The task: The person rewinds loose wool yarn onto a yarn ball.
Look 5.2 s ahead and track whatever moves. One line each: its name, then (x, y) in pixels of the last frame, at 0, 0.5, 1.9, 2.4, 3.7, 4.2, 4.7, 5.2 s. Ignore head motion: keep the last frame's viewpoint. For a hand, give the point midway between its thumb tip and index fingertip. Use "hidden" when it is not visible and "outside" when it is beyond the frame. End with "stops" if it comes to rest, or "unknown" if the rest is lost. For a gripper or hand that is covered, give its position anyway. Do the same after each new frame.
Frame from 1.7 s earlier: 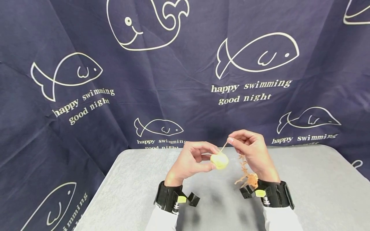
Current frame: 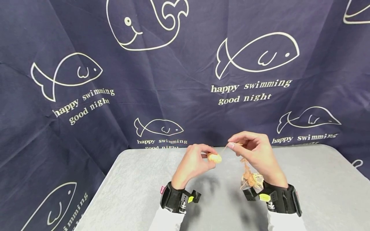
small yellow yarn ball: (214, 158) (227, 166) (207, 139) (220, 161) (202, 139) (219, 164) (205, 141) (198, 137)
tangle of loose orange yarn: (251, 178) (251, 177) (249, 180) (251, 178) (246, 181) (248, 178) (246, 178) (243, 180)
left hand: (214, 159) (222, 167) (206, 142) (217, 161) (200, 140) (217, 163) (201, 141) (194, 137)
right hand: (229, 145) (237, 136) (218, 148) (230, 141) (212, 157) (226, 146) (219, 148) (211, 155)

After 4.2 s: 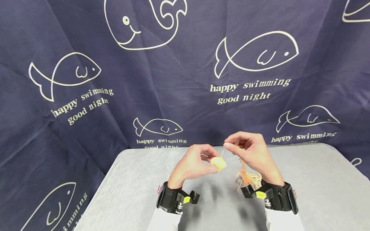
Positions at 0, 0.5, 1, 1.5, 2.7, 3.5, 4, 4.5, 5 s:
small yellow yarn ball: (218, 164) (204, 141) (197, 137) (211, 152) (196, 133) (212, 167) (201, 154) (184, 131) (198, 144)
tangle of loose orange yarn: (247, 178) (245, 178) (243, 179) (236, 179) (233, 181) (237, 173) (245, 173) (232, 177) (240, 180)
left hand: (216, 163) (200, 141) (194, 137) (209, 154) (193, 135) (210, 168) (196, 153) (181, 132) (196, 146)
right hand: (225, 145) (218, 148) (211, 155) (218, 151) (211, 156) (234, 138) (229, 143) (218, 164) (231, 148)

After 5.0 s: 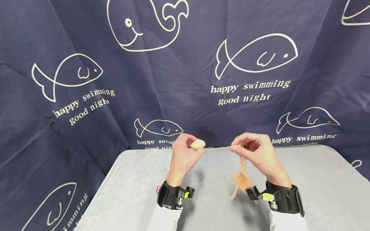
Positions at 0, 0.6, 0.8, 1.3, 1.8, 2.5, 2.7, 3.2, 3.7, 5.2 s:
small yellow yarn ball: (198, 144) (211, 172) (206, 157) (192, 133) (185, 134) (198, 161) (205, 172) (201, 165) (196, 146) (183, 126)
tangle of loose orange yarn: (241, 180) (248, 178) (246, 177) (241, 180) (234, 186) (245, 171) (250, 173) (247, 175) (246, 177) (243, 178)
left hand: (197, 146) (209, 170) (202, 155) (187, 135) (183, 136) (196, 164) (203, 172) (197, 162) (189, 145) (177, 126)
right hand: (232, 148) (245, 132) (235, 138) (218, 156) (219, 158) (246, 135) (253, 130) (246, 131) (243, 133) (227, 147)

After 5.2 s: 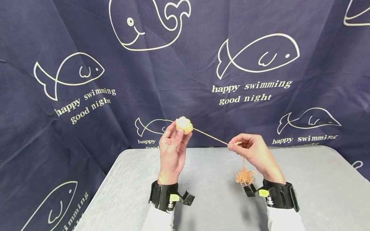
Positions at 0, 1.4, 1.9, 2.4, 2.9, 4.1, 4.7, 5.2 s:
small yellow yarn ball: (184, 125) (183, 126) (201, 139) (219, 169) (222, 156) (212, 164) (214, 162) (184, 132)
tangle of loose orange yarn: (245, 177) (240, 182) (232, 183) (246, 181) (235, 177) (239, 182) (242, 179) (238, 179)
left hand: (179, 125) (180, 128) (201, 140) (219, 171) (217, 158) (211, 169) (210, 165) (181, 135)
right hand: (228, 147) (219, 162) (230, 148) (242, 136) (231, 138) (240, 137) (229, 138) (219, 157)

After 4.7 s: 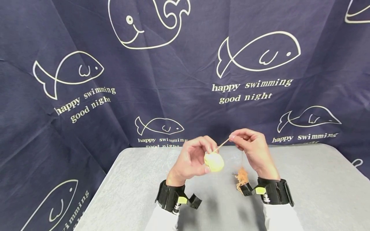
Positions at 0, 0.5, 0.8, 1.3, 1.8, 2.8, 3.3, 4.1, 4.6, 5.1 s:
small yellow yarn ball: (214, 162) (184, 131) (186, 132) (206, 160) (219, 176) (200, 139) (215, 169) (188, 131) (187, 134) (207, 164)
tangle of loose orange yarn: (242, 178) (238, 178) (236, 179) (236, 179) (243, 168) (233, 181) (243, 157) (237, 167) (242, 174) (245, 158)
left hand: (210, 164) (181, 134) (185, 133) (207, 164) (216, 177) (200, 142) (214, 173) (183, 136) (186, 136) (206, 167)
right hand: (230, 137) (219, 156) (220, 159) (240, 138) (239, 131) (220, 155) (238, 134) (220, 150) (223, 159) (245, 138)

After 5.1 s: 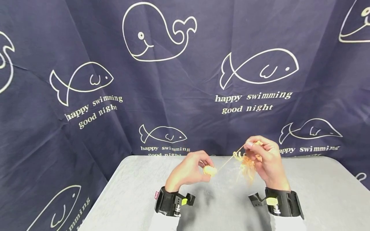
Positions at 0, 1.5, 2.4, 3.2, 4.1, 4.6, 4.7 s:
small yellow yarn ball: (210, 171) (158, 131) (194, 140) (194, 137) (226, 179) (209, 147) (208, 145)
tangle of loose orange yarn: (247, 166) hidden (240, 186) (252, 184) (249, 187) (245, 187) (245, 187)
left hand: (209, 174) (153, 134) (187, 142) (192, 139) (224, 180) (205, 150) (204, 149)

